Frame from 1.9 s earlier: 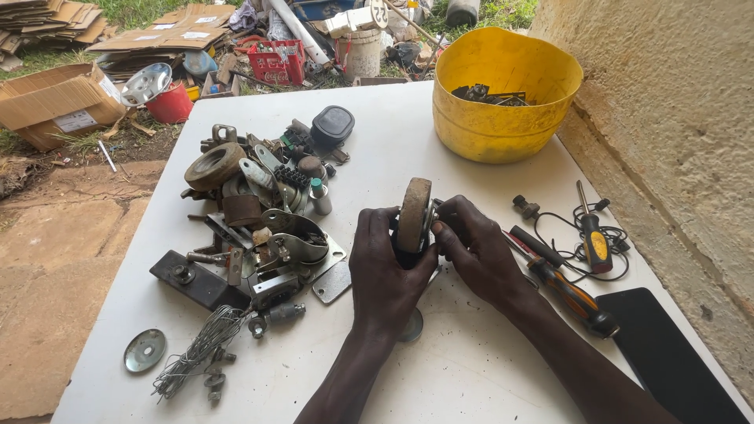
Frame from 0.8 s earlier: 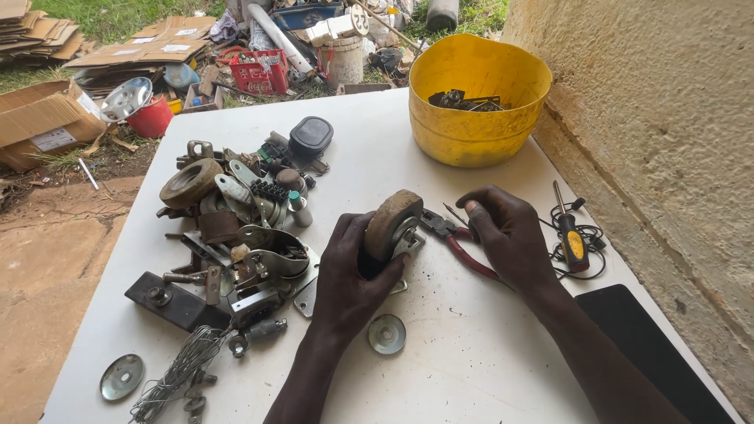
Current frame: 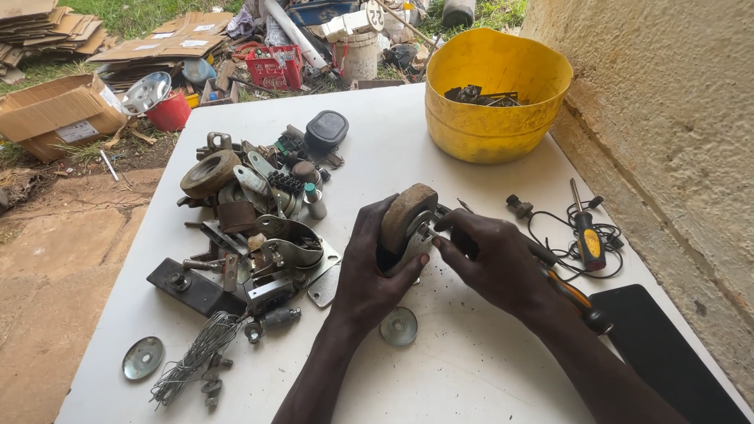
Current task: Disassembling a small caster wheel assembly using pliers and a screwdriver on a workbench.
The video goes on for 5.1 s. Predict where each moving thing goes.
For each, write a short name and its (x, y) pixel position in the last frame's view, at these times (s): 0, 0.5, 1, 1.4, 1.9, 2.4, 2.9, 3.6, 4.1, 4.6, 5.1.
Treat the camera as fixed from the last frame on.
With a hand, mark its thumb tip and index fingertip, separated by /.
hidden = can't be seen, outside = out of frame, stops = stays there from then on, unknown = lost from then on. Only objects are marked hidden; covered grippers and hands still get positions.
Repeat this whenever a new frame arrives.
caster wheel with metal bracket and brake: (410, 226) (408, 225) (408, 224) (409, 225) (410, 225) (409, 224) (401, 217) (395, 215) stops
red-handled pliers: (443, 212) (443, 212) (443, 212) (443, 212) (443, 212) (462, 239) (506, 184) (468, 233) (450, 247) (431, 266) (444, 252)
long screwdriver with black and orange handle: (563, 286) (563, 286) (524, 260) (563, 216) (563, 216) (558, 208) stops
left hand: (426, 255)/(397, 192) (420, 246)/(403, 204) (416, 241)/(406, 210) (416, 242)/(407, 218) (417, 249)/(407, 216) (420, 247)/(408, 215) (413, 236)/(397, 207) (412, 226)/(393, 205) (407, 230)/(390, 208) (405, 226)/(392, 208) (402, 228)/(388, 202)
right hand: (440, 240)/(434, 231) (425, 256)/(423, 248) (529, 273)/(528, 263) (558, 198)/(559, 186) (549, 194)/(559, 184) (472, 253)/(469, 240) (504, 195)/(488, 215) (509, 277)/(501, 268) (490, 267)/(489, 251) (464, 285)/(450, 309) (479, 279)/(475, 253)

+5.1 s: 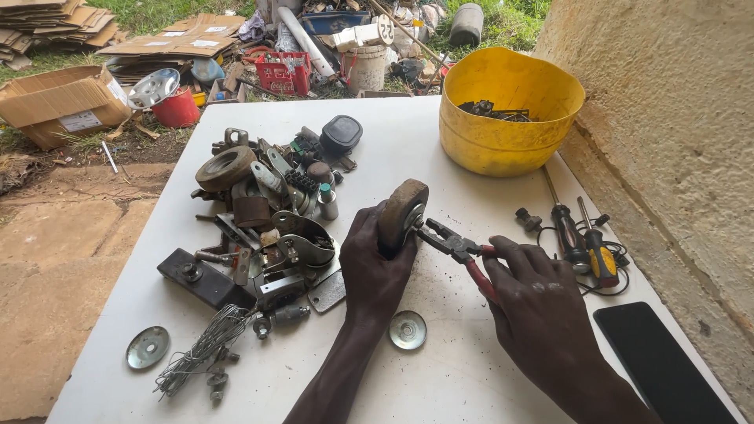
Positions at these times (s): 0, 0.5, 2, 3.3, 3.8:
red-handled pliers: (465, 251) (453, 259) (460, 257) (466, 256) (460, 261)
left hand: (413, 232)/(401, 205) (416, 226)/(406, 216) (414, 231)/(407, 211) (422, 233)/(408, 218) (421, 226)/(406, 227)
right hand: (486, 286)/(482, 261) (475, 283)/(457, 306) (473, 293)/(470, 279) (478, 286)/(476, 267) (468, 285)/(473, 287)

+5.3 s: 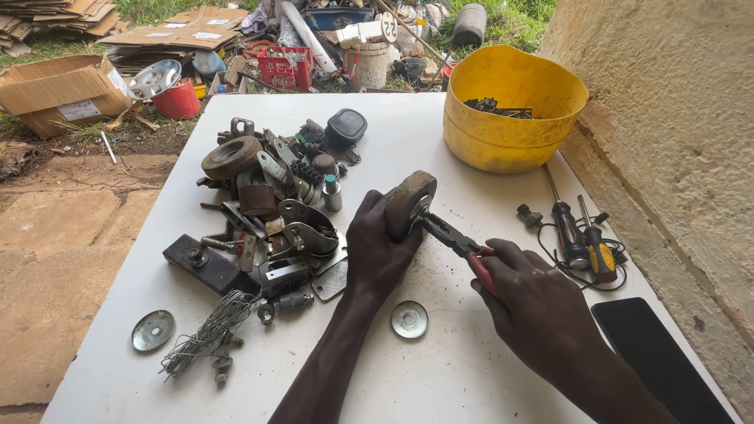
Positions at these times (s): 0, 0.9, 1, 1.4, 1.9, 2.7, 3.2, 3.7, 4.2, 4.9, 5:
red-handled pliers: (468, 249) (463, 253) (461, 250) (471, 252) (491, 249) (475, 226) stops
left hand: (422, 219)/(412, 210) (424, 216)/(411, 217) (425, 216)/(407, 222) (426, 219)/(414, 214) (410, 212)/(403, 195) (418, 245)/(388, 180) stops
right hand: (477, 284)/(480, 268) (472, 278)/(466, 295) (478, 275)/(463, 288) (477, 284)/(468, 286) (494, 280)/(502, 267) (461, 220)/(435, 184) (468, 223)/(435, 170) (482, 223)/(467, 236) (469, 233)/(431, 176) (473, 213)/(458, 215) (446, 224)/(440, 205)

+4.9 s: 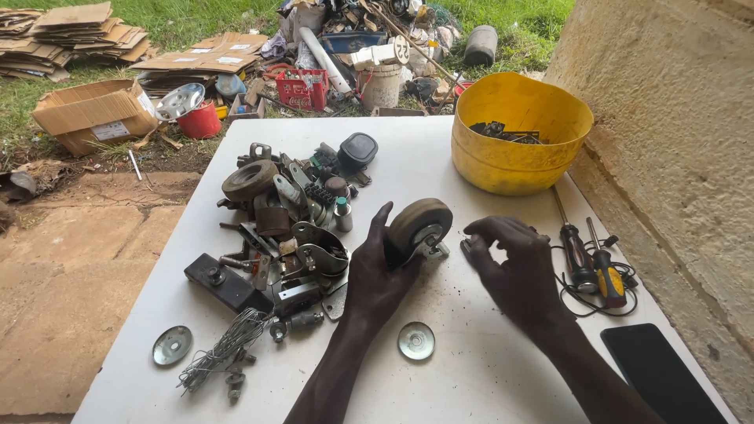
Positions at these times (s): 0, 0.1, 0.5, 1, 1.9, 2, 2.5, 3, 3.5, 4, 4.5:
caster wheel with metal bracket and brake: (421, 232) (420, 234) (418, 230) (422, 233) (420, 244) (421, 244) (434, 244) (430, 245) (425, 241) (434, 243) (467, 214)
left hand: (420, 263)/(391, 204) (423, 262)/(393, 205) (427, 260)/(416, 221) (423, 261)/(414, 237) (393, 240)/(386, 206) (392, 241)/(380, 206) (430, 259)/(405, 206) (427, 246)/(423, 222) (430, 238)/(422, 221) (389, 220)/(395, 193) (431, 249)/(432, 223)
right hand: (474, 236)/(460, 237) (449, 246)/(442, 228) (421, 238)/(426, 199) (424, 233)/(431, 201) (422, 262)/(418, 214) (431, 256)/(424, 218) (443, 245)/(440, 208) (441, 240)/(435, 208) (438, 234)/(434, 208) (435, 258)/(429, 226) (473, 202)/(458, 213)

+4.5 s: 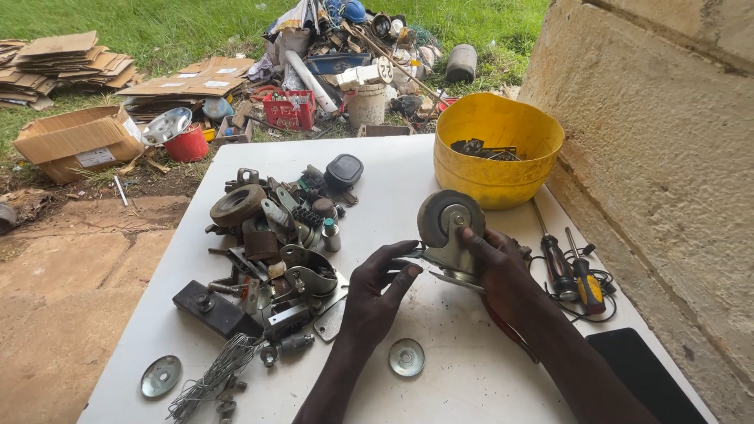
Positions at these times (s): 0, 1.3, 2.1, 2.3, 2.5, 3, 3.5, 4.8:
caster wheel with metal bracket and brake: (450, 232) (414, 266) (411, 270) (414, 266) (413, 255) (419, 256) (401, 259) (421, 265)
left hand: (418, 267)/(417, 241) (451, 315)/(400, 227) (453, 295)/(388, 215) (448, 292)/(397, 216) (442, 297)/(392, 214) (443, 308)/(397, 216) (436, 289)/(384, 211) (437, 293)/(381, 214)
right hand: (454, 221)/(442, 230) (429, 247)/(409, 221) (419, 325)/(408, 223) (417, 326)/(415, 215) (418, 309)/(434, 200) (417, 327)/(420, 206) (415, 315)/(404, 225) (438, 287)/(439, 296)

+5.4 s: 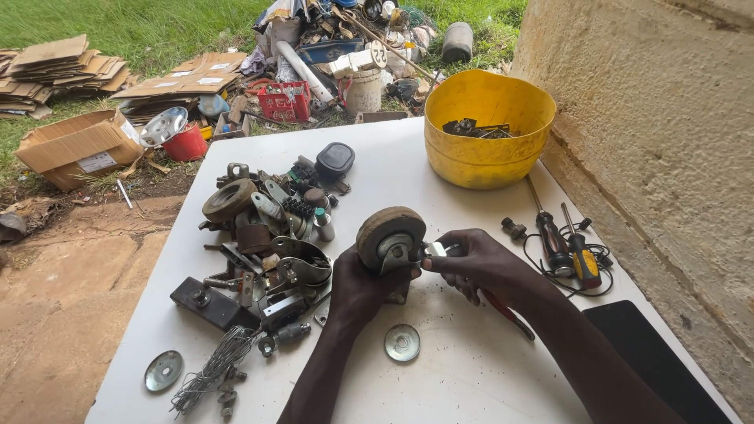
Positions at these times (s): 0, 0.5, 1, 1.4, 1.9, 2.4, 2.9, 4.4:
left hand: (424, 271)/(403, 257) (414, 276)/(401, 256) (415, 278)/(404, 256) (414, 264)/(395, 238) (420, 271)/(405, 241) (417, 273)/(400, 246) (416, 275)/(399, 248) (417, 272)/(400, 260)
right hand: (422, 263)/(427, 261) (415, 260)/(426, 258) (417, 262)/(433, 253) (436, 237)/(431, 217) (434, 234)/(403, 198) (421, 238)/(408, 205) (433, 235)/(421, 210) (419, 228)/(405, 210)

